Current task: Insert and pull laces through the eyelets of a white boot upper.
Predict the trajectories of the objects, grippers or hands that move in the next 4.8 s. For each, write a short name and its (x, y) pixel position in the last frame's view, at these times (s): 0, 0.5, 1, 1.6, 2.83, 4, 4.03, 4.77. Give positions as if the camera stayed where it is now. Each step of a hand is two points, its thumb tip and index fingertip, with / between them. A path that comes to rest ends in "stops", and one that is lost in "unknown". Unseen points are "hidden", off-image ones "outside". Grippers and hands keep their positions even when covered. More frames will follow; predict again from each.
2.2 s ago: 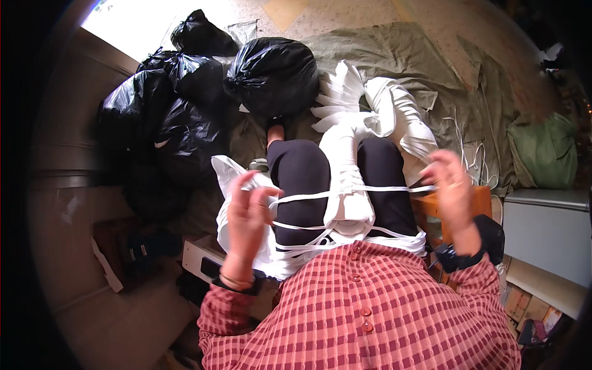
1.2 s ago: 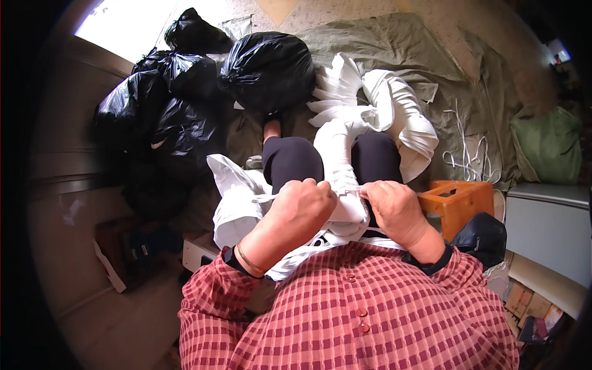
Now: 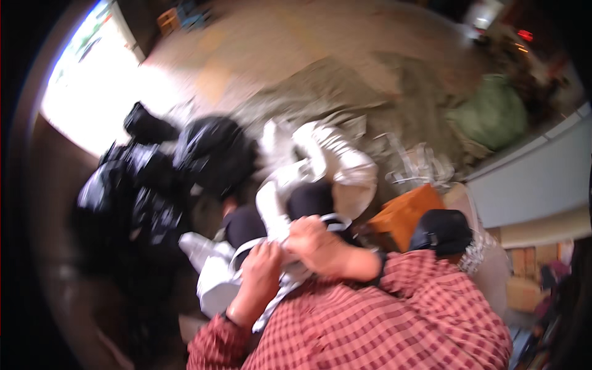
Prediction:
white flat shoelace: (282, 239) (299, 229) (285, 237) (227, 296) (305, 288) (290, 276) (292, 273) (267, 263)
left hand: (273, 265)/(275, 248) (283, 250)/(283, 242) (287, 248)/(286, 245) (127, 338)/(129, 341) (300, 280)/(303, 264) (273, 278)/(274, 259) (273, 273)/(274, 254) (166, 192)/(169, 163)
right hand: (292, 257)/(292, 253) (318, 217)/(311, 213) (293, 245)/(285, 231) (300, 250)/(277, 213) (305, 238)/(305, 234) (292, 252)/(282, 243) (289, 255)/(281, 248) (287, 273)/(283, 270)

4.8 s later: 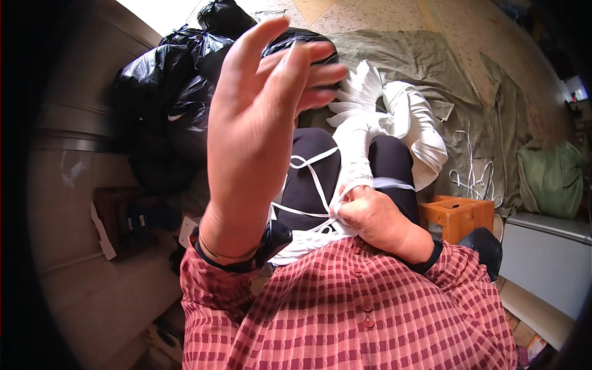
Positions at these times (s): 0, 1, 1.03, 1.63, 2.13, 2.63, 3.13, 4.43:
white laced boot upper: (354, 185) (358, 191) (358, 191) (358, 194) (355, 195) (355, 195) (355, 198) (349, 183)
white flat shoelace: (326, 199) (405, 199) (404, 201) (371, 189) (373, 186) (363, 190) (365, 190) (363, 182)
left hand: (284, 50)/(295, 25) (369, 237)/(377, 216) (354, 225)/(360, 212) (195, 125)/(199, 132) (231, 122)/(239, 109) (327, 201)/(330, 197) (331, 190)/(329, 194) (321, 208)/(324, 194)
right hand: (341, 219)/(339, 215) (446, 188)/(437, 199) (449, 192)/(442, 203) (498, 169)/(489, 167) (420, 186)/(418, 183) (389, 203)/(382, 192) (378, 203)/(380, 192) (343, 229)/(342, 224)

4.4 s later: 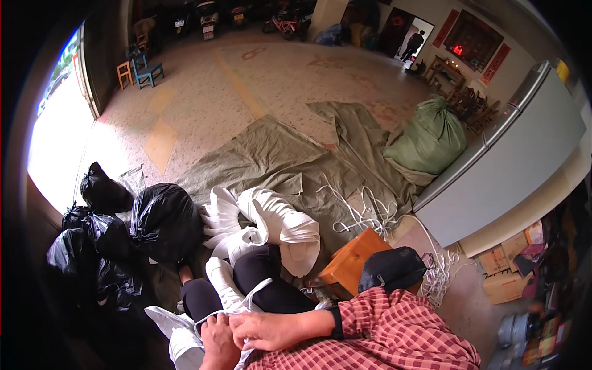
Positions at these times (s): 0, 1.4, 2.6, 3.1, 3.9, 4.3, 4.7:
white laced boot upper: (236, 307) (241, 311) (247, 312) (242, 312) (245, 311) (244, 309) (238, 316)
white flat shoelace: (245, 301) (210, 346) (257, 307) (259, 310) (254, 298) (251, 299) (233, 312)
left hand: (235, 332)/(230, 322) (214, 366)/(214, 369) (241, 321)/(238, 314) (238, 321)/(233, 321) (263, 331)/(256, 321) (260, 327)/(257, 316) (168, 332)/(182, 332)
right hand: (247, 341)/(244, 339) (255, 318)/(231, 287) (269, 301)/(276, 319) (273, 284)/(275, 307) (256, 252)/(249, 273) (251, 255)/(244, 275) (306, 209)/(298, 218)

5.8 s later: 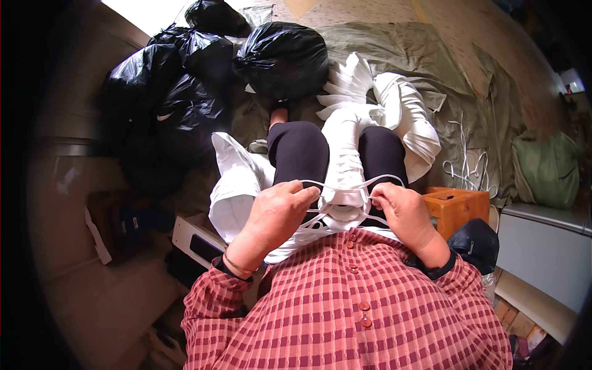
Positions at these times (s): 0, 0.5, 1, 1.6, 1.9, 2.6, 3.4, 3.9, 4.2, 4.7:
white flat shoelace: (350, 189) (352, 188) (351, 188) (347, 182) (367, 191) (354, 198) (370, 219) (345, 200) (351, 199) (354, 199)
left hand: (308, 200)/(313, 192) (318, 203)/(317, 200) (325, 202)/(320, 194) (333, 206)/(336, 201) (352, 200)/(350, 203) (331, 192)/(331, 194) (466, 290)/(474, 272) (332, 183)/(323, 183) (359, 225)/(356, 216) (365, 226)/(364, 219)
right hand: (377, 198)/(376, 194) (375, 199)/(373, 193) (368, 205)/(375, 200) (357, 208)/(357, 202) (379, 181)/(376, 181) (358, 211)/(362, 161) (371, 237)/(374, 224) (357, 197)/(361, 208) (359, 207)/(346, 201) (360, 210)/(353, 197)

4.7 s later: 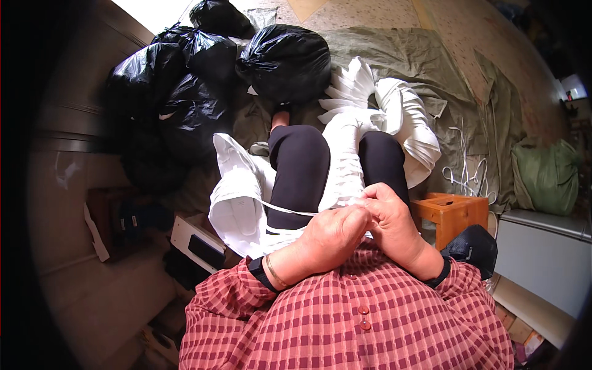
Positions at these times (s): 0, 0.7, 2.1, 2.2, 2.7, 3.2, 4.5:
white flat shoelace: (354, 203) (368, 210) (366, 217) (364, 217) (358, 209) (373, 216) (351, 211)
left hand: (365, 230)/(365, 224) (362, 243)/(364, 235) (345, 200)/(342, 196) (359, 199)/(351, 201) (333, 205)/(335, 195) (329, 199)/(320, 198) (320, 223)/(333, 206)
right hand: (361, 214)/(353, 201) (391, 236)/(393, 230) (376, 230)/(367, 226) (369, 232)/(362, 229) (366, 233)/(358, 228) (394, 240)/(386, 237) (371, 216)/(372, 198)

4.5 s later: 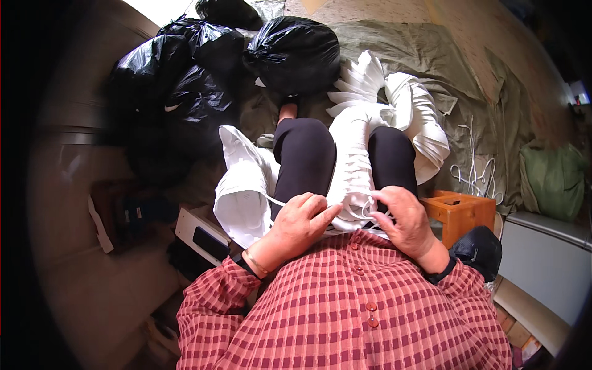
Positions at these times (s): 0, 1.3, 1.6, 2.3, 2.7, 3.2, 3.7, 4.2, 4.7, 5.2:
white laced boot upper: (352, 191) (352, 185) (348, 183) (348, 184) (352, 171) (358, 154) (357, 177) (355, 201) (355, 201) (353, 185)
white unlaced boot upper: (241, 195) (241, 195) (243, 196) (278, 190) (313, 183) (319, 167) (381, 173) (361, 149) (339, 157) (325, 147)
left hand: (326, 219)/(340, 202) (332, 210)/(333, 198) (237, 206)/(219, 200) (249, 146)/(260, 181) (345, 169)/(343, 217) (282, 187)/(285, 175) (324, 249)/(330, 226) (330, 177)/(311, 175) (315, 187)/(307, 187) (297, 173)/(297, 179)
right hand: (378, 213)/(380, 196) (366, 208)/(375, 203) (367, 208)/(376, 204) (298, 256)/(301, 241) (339, 203)/(333, 179) (336, 206)/(329, 191) (429, 171)/(406, 161) (380, 213)/(387, 204) (366, 254)/(359, 247) (358, 217)/(346, 211)

